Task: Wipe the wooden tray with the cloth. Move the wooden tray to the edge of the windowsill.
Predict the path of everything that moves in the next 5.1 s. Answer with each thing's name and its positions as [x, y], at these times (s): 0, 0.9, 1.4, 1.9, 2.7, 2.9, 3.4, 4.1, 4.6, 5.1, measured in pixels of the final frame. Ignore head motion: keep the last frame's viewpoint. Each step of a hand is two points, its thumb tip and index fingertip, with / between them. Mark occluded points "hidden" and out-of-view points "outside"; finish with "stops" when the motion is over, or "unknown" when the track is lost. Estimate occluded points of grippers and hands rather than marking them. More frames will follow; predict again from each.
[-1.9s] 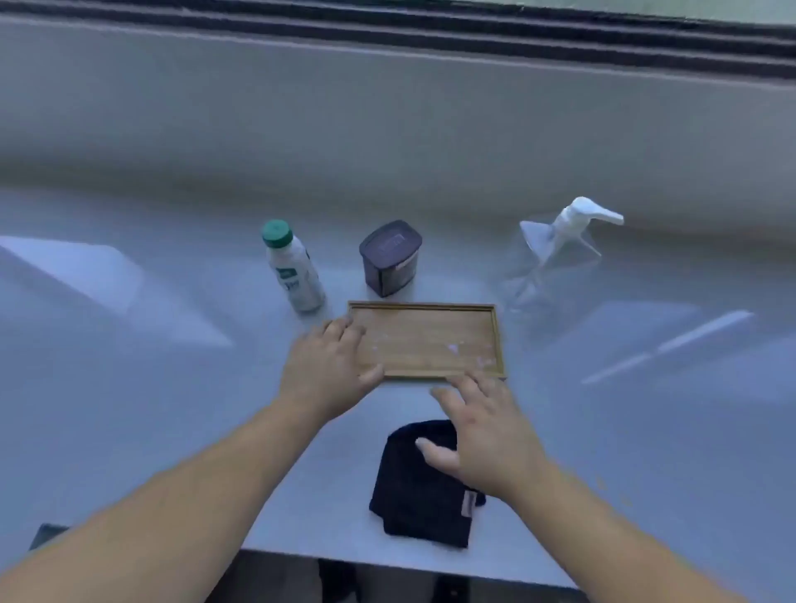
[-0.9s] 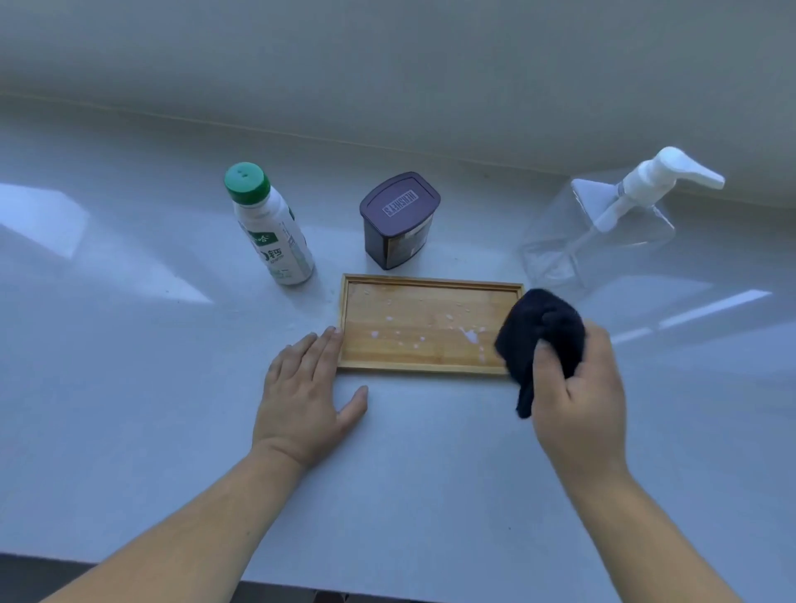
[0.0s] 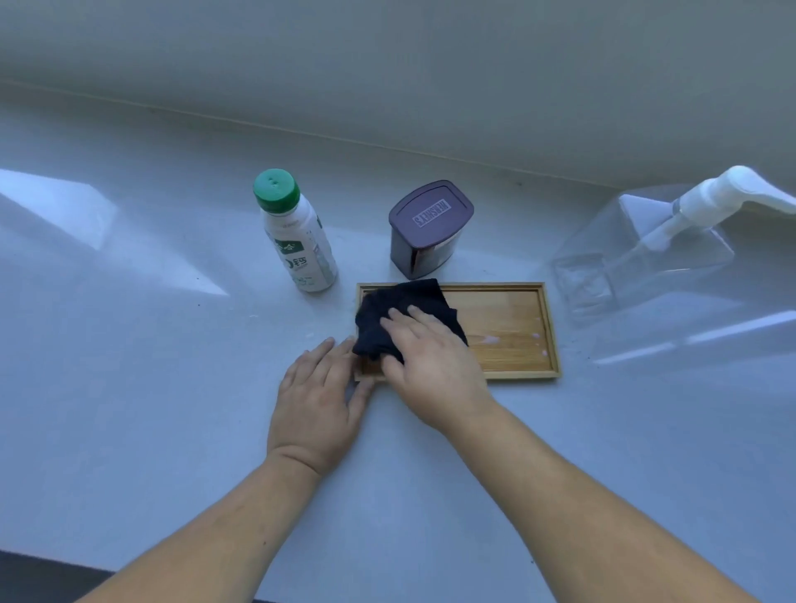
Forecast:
dark cloth: [404, 317] [436, 344] [420, 309] [488, 349] [415, 339] [458, 377] [436, 461] stops
wooden tray: [463, 331] [463, 331] [463, 331] [463, 331] [463, 331] [463, 331] [454, 334] [485, 357] [655, 388] [740, 312]
left hand: [364, 378]/[350, 353] [363, 377]/[351, 349] [361, 377]/[351, 351] [366, 377]/[352, 350] [365, 377]/[353, 350] [366, 378]/[353, 350] [370, 363]/[355, 344] [421, 337]/[415, 326] [671, 375]/[638, 370] outside/[778, 286]
right hand: [392, 354]/[390, 317] [431, 382]/[428, 351] [401, 342]/[406, 317] [488, 387]/[481, 365] [412, 376]/[408, 353] [452, 433]/[451, 403] [491, 409]/[510, 384] [657, 347]/[606, 352] outside outside

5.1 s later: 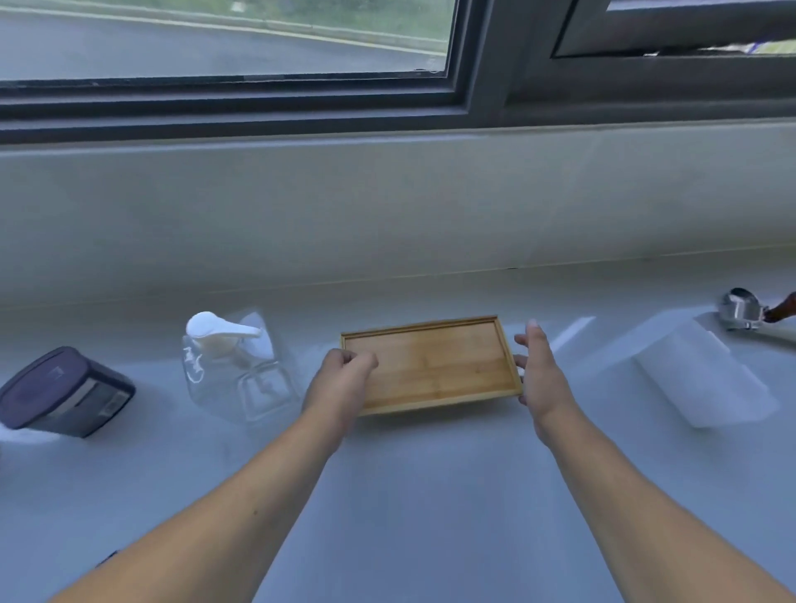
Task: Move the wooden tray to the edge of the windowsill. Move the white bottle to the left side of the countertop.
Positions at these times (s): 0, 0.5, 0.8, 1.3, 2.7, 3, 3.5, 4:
wooden tray: [430, 366] [415, 314] [415, 311] [411, 288] stops
left hand: [370, 359]/[365, 366] [368, 291]/[361, 305] [371, 282]/[361, 292] [394, 333]/[369, 310] outside outside outside unknown
right hand: [532, 321]/[510, 332] [503, 253]/[487, 275] [500, 254]/[485, 271] [466, 347]/[494, 323] outside outside outside unknown

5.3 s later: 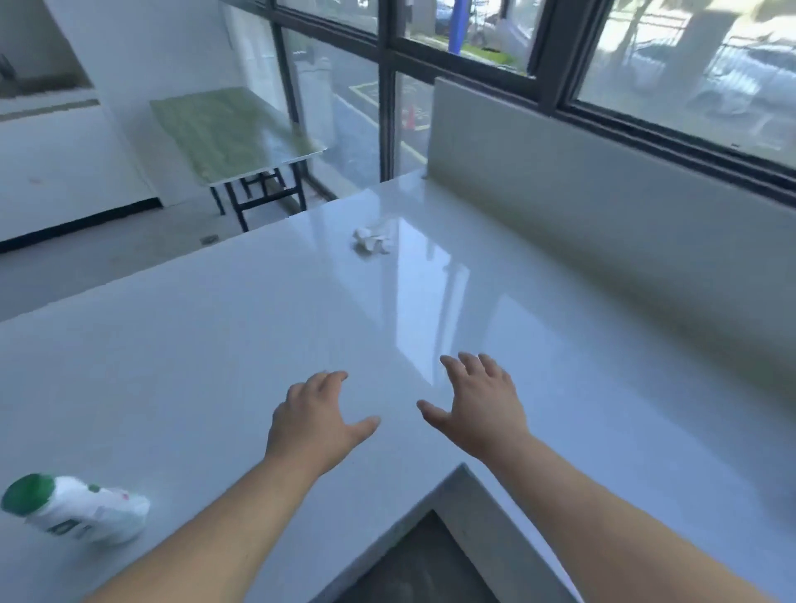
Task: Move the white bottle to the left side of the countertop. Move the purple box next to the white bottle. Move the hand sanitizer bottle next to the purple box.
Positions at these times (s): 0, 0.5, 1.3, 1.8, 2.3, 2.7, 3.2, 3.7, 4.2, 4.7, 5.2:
purple box: outside outside outside [595, 372] [289, 378] [211, 418] [220, 419] hidden hidden hidden hidden
left hand: [377, 413]/[342, 373] outside outside [636, 391]/[616, 350] [291, 395]/[265, 357] [203, 430]/[169, 401] [217, 430]/[179, 401] [559, 386]/[527, 322] outside outside outside
right hand: [422, 401]/[445, 358] outside outside [627, 393]/[613, 392] [299, 390]/[290, 393] [211, 424]/[208, 429] [229, 420]/[237, 419] [575, 403]/[611, 365] outside outside outside

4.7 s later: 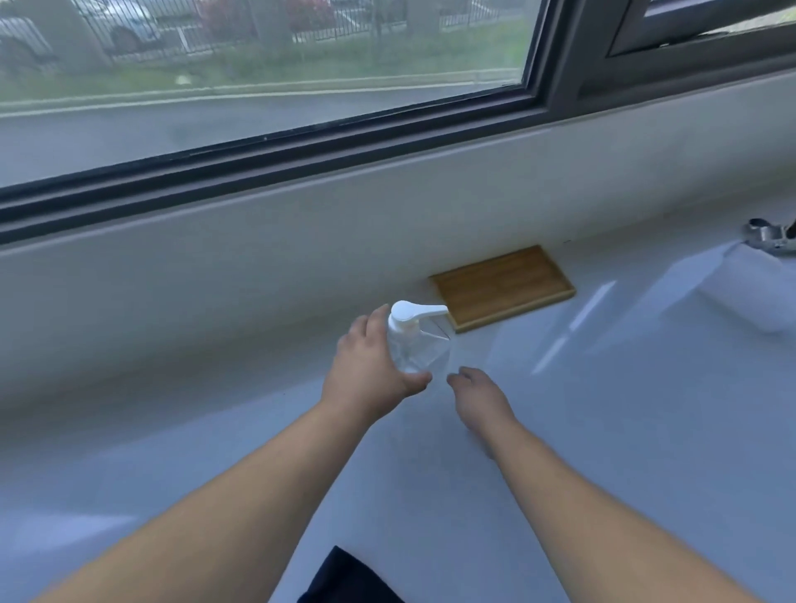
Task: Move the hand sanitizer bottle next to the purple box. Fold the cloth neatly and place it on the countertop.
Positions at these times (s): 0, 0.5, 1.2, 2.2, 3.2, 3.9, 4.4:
dark cloth: [348, 582] [348, 582] hidden hidden hidden outside outside
clear pump sanitizer bottle: [420, 342] [321, 367] hidden hidden hidden hidden hidden
left hand: [426, 374]/[384, 305] [331, 399]/[275, 327] unknown
right hand: [454, 378]/[452, 377] [364, 390]/[359, 395] outside unknown

